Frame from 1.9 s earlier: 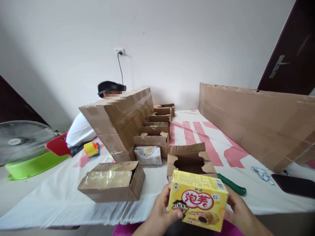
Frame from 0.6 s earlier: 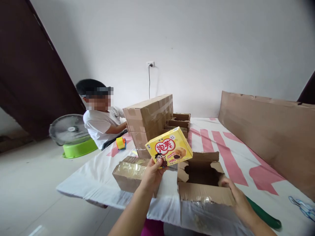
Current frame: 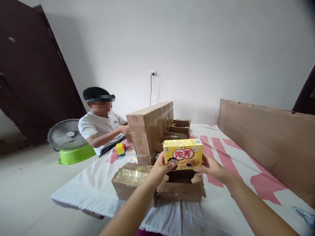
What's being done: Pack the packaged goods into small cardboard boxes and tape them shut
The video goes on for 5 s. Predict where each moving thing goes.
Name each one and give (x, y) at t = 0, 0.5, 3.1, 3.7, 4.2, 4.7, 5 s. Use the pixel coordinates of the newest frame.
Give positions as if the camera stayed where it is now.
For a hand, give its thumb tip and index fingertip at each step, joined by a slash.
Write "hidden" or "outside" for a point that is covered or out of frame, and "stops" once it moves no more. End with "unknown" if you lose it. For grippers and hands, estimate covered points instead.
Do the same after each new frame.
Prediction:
yellow snack box: (183, 155) (176, 141) (185, 183) (188, 164) (187, 176) (170, 165) (169, 166)
small open cardboard box with torn flaps: (181, 184) (181, 184) (169, 163) (173, 156) (175, 152) stops
left hand: (175, 162)/(172, 153) (172, 142)/(173, 143) (175, 179)/(175, 175) unknown
right hand: (198, 168)/(195, 153) (182, 145)/(183, 142) (195, 187)/(189, 180) (195, 169)/(192, 165) (193, 181)/(193, 174) (179, 166)/(180, 165) (186, 167)/(187, 165)

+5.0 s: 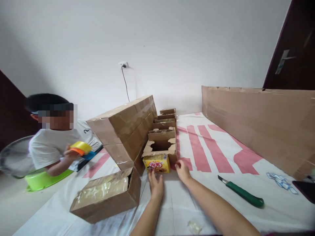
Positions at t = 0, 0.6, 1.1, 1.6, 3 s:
left hand: (159, 175)/(155, 168) (160, 175)/(157, 172) (160, 176)/(158, 172) (171, 171)/(172, 165) (176, 151)/(173, 150)
right hand: (174, 162)/(175, 159) (176, 149)/(177, 147) (175, 150)/(176, 148) (175, 160)/(175, 158) (173, 150)/(174, 149)

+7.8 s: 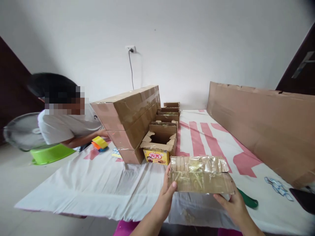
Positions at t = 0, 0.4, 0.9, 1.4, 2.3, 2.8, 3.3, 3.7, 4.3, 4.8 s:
small cardboard box with shiny tape: (200, 176) (203, 183) (199, 178) (199, 178) (201, 180) (197, 181) (197, 180) (197, 180) (202, 182) (204, 186)
green utility knife: (247, 199) (247, 199) (247, 199) (232, 189) (229, 178) (203, 176) (202, 176) (209, 177) (240, 175) (240, 189)
left hand: (173, 181)/(171, 165) (178, 185)/(174, 167) (179, 181)/(175, 167) (180, 183)/(179, 175) (179, 188)/(178, 177) (179, 189)/(179, 178) (180, 189)/(181, 178) (181, 187)/(182, 177) (179, 191)/(184, 187) (178, 194)/(183, 193)
right hand: (214, 191)/(222, 171) (216, 200)/(221, 181) (217, 195)/(220, 176) (231, 192)/(230, 183) (233, 183)/(225, 173) (216, 182)/(201, 175) (211, 179)/(200, 173) (227, 181)/(206, 174) (245, 179)/(236, 168) (242, 190)/(237, 183)

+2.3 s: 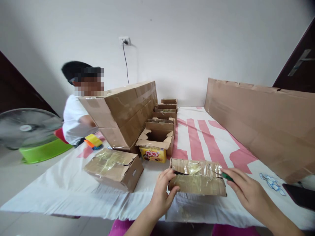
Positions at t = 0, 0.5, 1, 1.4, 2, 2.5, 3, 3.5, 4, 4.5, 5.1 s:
small cardboard box with shiny tape: (197, 178) (194, 178) (194, 178) (194, 178) (199, 180) (201, 184) (199, 181) (198, 179) (195, 176) stops
green utility knife: (226, 176) (200, 177) (200, 180) (207, 180) (241, 177) (239, 187) (235, 198) (255, 199) (243, 192) (248, 211) (248, 211)
left hand: (176, 186)/(175, 175) (176, 187)/(175, 176) (177, 187)/(177, 177) (178, 186)/(179, 176) (175, 190)/(180, 186) (174, 193)/(179, 192) (177, 193)/(182, 195) (173, 193)/(180, 197) (176, 189)/(180, 196) (176, 191)/(183, 188) (175, 196)/(182, 194)
right hand: (230, 182)/(222, 171) (213, 180)/(198, 173) (208, 177)/(197, 172) (224, 179)/(203, 172) (242, 177)/(233, 165) (238, 186)/(233, 180) (236, 200)/(217, 191) (251, 198)/(238, 187) (241, 189)/(235, 184) (233, 176)/(228, 171) (203, 166)/(197, 156)

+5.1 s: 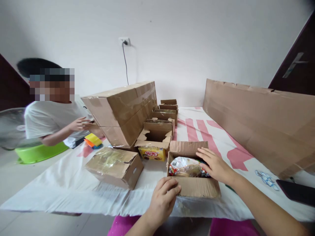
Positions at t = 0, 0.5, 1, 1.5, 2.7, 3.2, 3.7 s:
small cardboard box with shiny tape: (192, 172) (191, 172) (193, 174) (198, 172) (193, 170) (187, 175) (180, 168)
red and clear snack bag: (188, 168) (186, 166) (190, 162) (193, 159) (217, 139) (214, 157) (210, 177)
left hand: (175, 191)/(181, 189) (175, 190)/(182, 188) (176, 190)/(183, 189) (178, 186)/(185, 183) (177, 185)/(183, 186) (168, 167)/(171, 165) (179, 208)/(175, 167)
right hand: (201, 163)/(195, 154) (201, 165)/(198, 165) (201, 154)/(203, 157) (204, 150)/(207, 152) (242, 141)/(241, 143) unknown

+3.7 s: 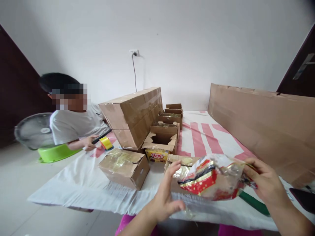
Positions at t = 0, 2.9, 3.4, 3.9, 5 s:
small cardboard box with shiny tape: (181, 166) (181, 166) (181, 166) (166, 160) (164, 150)
red and clear snack bag: (214, 178) (200, 194) (191, 191) (172, 180) (170, 166)
left hand: (184, 205)/(180, 167) (182, 201)/(179, 186) (174, 200)/(169, 181) unknown
right hand: (241, 167)/(241, 167) (214, 204)/(215, 184) (202, 203)/(201, 188) (184, 187)/(184, 171) (179, 172)/(181, 160)

